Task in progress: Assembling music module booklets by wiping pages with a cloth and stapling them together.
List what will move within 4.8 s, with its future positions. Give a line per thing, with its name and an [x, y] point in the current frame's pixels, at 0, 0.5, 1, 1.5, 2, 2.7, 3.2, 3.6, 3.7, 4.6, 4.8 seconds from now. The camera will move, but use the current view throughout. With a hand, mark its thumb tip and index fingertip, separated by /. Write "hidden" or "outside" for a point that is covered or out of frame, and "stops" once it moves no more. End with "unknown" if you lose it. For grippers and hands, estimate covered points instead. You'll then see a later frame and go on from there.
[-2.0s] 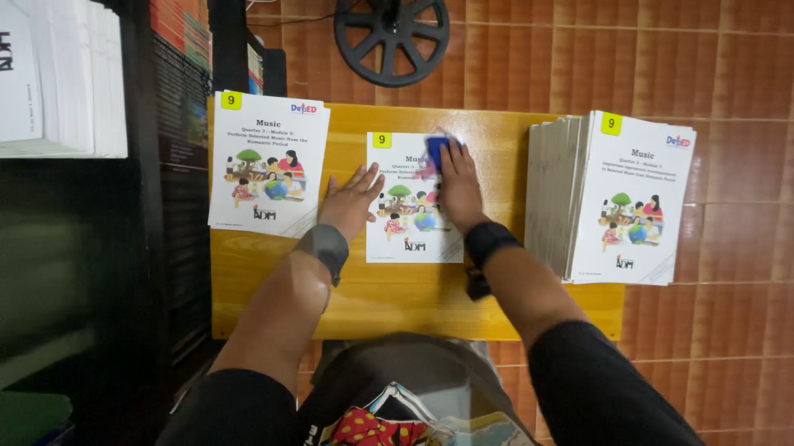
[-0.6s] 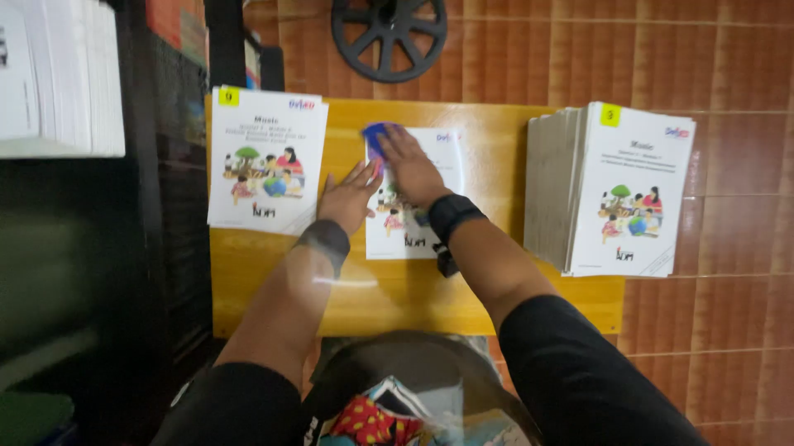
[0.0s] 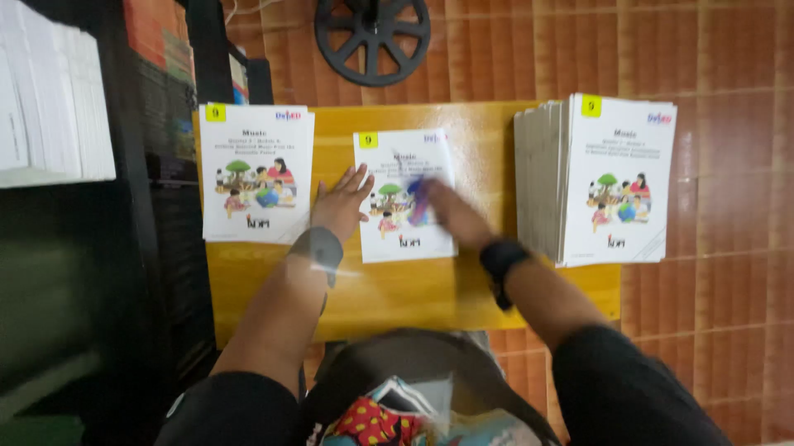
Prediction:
blue cloth: [421, 193] [388, 247] [347, 146] [364, 213] [373, 247] [385, 230] [388, 183] [424, 142] [429, 130] [365, 125] [411, 123]
left hand: [363, 220]/[372, 180] [363, 221]/[372, 180] [363, 215]/[340, 161] [370, 202]/[369, 153] stops
right hand: [433, 204]/[419, 187] [418, 261]/[388, 247] [373, 170]/[353, 141] [366, 216]/[350, 199] [405, 258]/[371, 242] [416, 249]/[386, 222] [405, 203]/[391, 177] [436, 173]/[428, 139] [438, 158]/[431, 124] [373, 146]/[362, 124] [419, 149]/[399, 125]

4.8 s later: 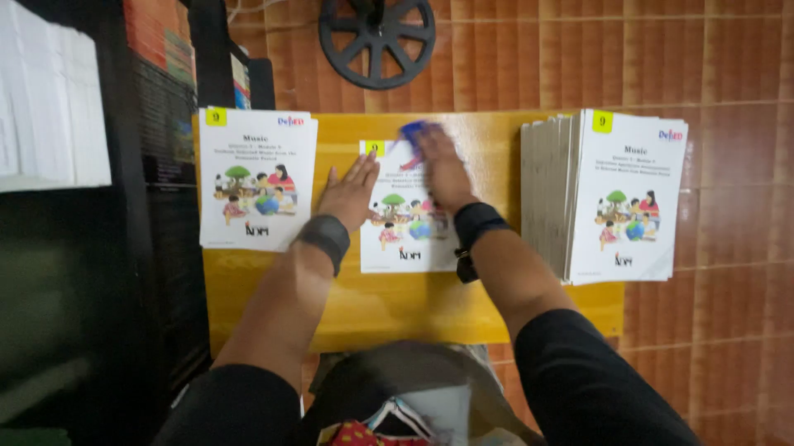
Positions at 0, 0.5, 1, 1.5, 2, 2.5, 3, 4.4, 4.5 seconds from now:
blue cloth: [417, 135] [404, 235] [381, 232] [380, 243] [408, 181] [420, 238] [427, 223] [454, 148] [427, 138]
left hand: [373, 216]/[374, 164] [372, 219]/[373, 166] [372, 215]/[375, 162] [369, 218]/[370, 163] [366, 216]/[371, 163] [377, 224]/[345, 206] [393, 217]/[388, 200] [385, 266]/[385, 222] [383, 265]/[385, 221]
right hand: [424, 162]/[405, 137] [427, 255]/[404, 237] [404, 250]/[387, 221] [403, 258]/[376, 245] [421, 206]/[412, 173] [439, 269]/[423, 232] [440, 245]/[431, 217] [445, 170]/[453, 145] [418, 159]/[422, 135]

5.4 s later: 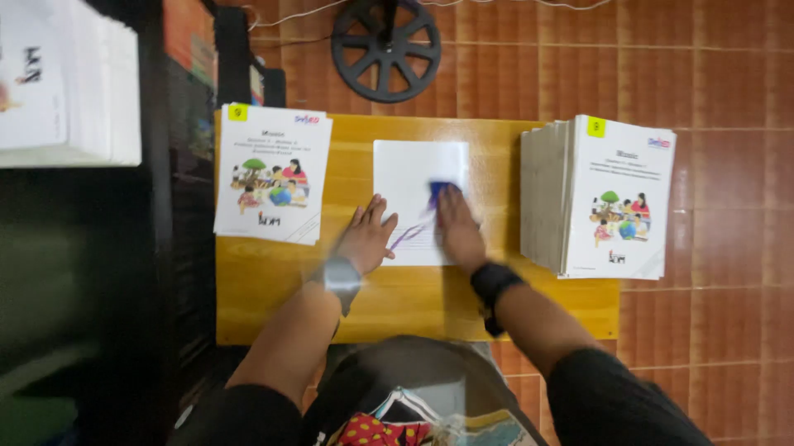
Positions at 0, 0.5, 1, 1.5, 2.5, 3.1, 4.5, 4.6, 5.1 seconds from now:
blue cloth: [440, 195] [439, 211] [413, 142] [377, 179] [385, 230] [435, 211] [413, 137] [385, 142] [435, 189]
left hand: [393, 255]/[394, 214] [390, 252]/[390, 212] [391, 255]/[391, 213] [390, 253]/[389, 213] [391, 205]/[378, 175] [380, 223]/[382, 175] [378, 221]/[378, 175] stops
right hand: [443, 223]/[445, 190] [447, 242]/[441, 209] [419, 165]/[409, 138] [395, 206]/[374, 181] [386, 241]/[369, 224] [452, 239]/[435, 208] [413, 162]/[410, 134] [387, 168]/[381, 140] [442, 219]/[436, 187]

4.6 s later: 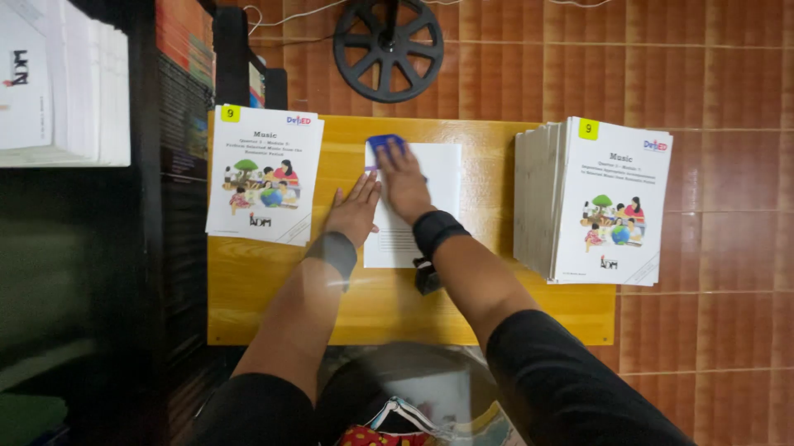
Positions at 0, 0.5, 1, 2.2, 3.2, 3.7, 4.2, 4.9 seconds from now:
blue cloth: [385, 149] [434, 197] [433, 154] [372, 263] [423, 135] [446, 238] [385, 154] [377, 244]
left hand: [374, 229]/[376, 183] [371, 226]/[374, 181] [371, 227]/[375, 181] [374, 227]/[377, 182] [372, 229]/[374, 183] [373, 228]/[378, 185] [378, 224]/[373, 168] [407, 196]/[392, 157]
right hand: [386, 175]/[381, 147] [440, 227]/[435, 195] [435, 179]/[435, 150] [388, 286]/[364, 269] [429, 153]/[429, 128] [453, 261]/[450, 229] [392, 179]/[381, 151] [381, 269]/[368, 243]

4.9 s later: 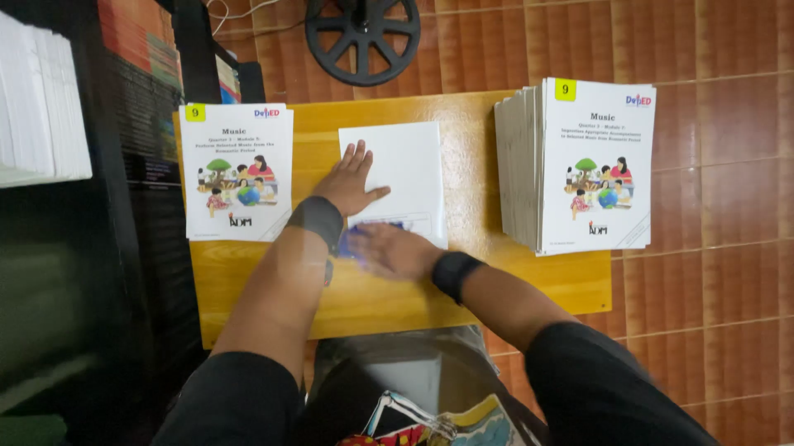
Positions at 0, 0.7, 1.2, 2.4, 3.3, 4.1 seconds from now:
blue cloth: [359, 242] [383, 238] [435, 160] [426, 193] [384, 218] [419, 237]
white music module booklet: [393, 188] [393, 188] [393, 188] [392, 218] [415, 266] [381, 272]
left hand: [387, 190]/[368, 151] [367, 211]/[370, 157] [370, 214]/[371, 158] [402, 202]/[385, 164] [377, 220]/[384, 194] [357, 234]/[365, 221]
right hand: [365, 267]/[350, 242] [405, 255]/[385, 229] [434, 165]/[449, 143] [427, 175]/[437, 163] [384, 185]/[389, 169] [405, 243]/[403, 207]

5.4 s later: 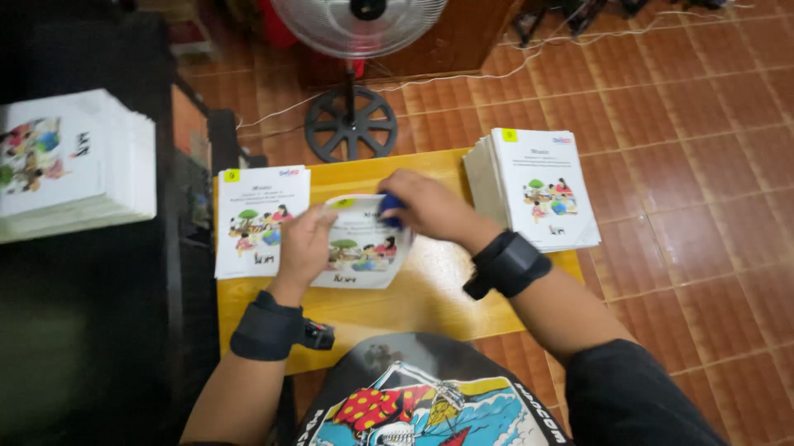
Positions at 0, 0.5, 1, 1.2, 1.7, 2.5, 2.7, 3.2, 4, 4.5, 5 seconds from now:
blue cloth: [391, 209] [350, 222] [302, 235] [333, 215] [374, 184] [373, 217] [378, 228] [377, 229] [399, 224] [419, 207] [395, 231]
white music module booklet: [360, 242] [336, 249] [297, 254] [299, 251] [310, 233] [341, 257] [345, 257] [339, 256] [333, 249] [347, 251] [350, 264]
left hand: [331, 216]/[335, 215] [323, 227]/[328, 219] [281, 242]/[287, 227] [268, 241]/[266, 228] [254, 224]/[256, 211] [320, 209]/[312, 218] [335, 224]/[325, 230] [319, 225]/[325, 223] [307, 223]/[271, 187] [353, 228]/[338, 225] [356, 239]/[345, 236]
right hand: [386, 220]/[380, 195] [349, 229]/[338, 203] [304, 246]/[286, 221] [328, 226]/[316, 203] [375, 180]/[376, 153] [366, 217]/[367, 192] [370, 229]/[368, 207] [367, 232]/[365, 211] [389, 230]/[386, 216] [414, 208]/[414, 178] [385, 230]/[382, 212]

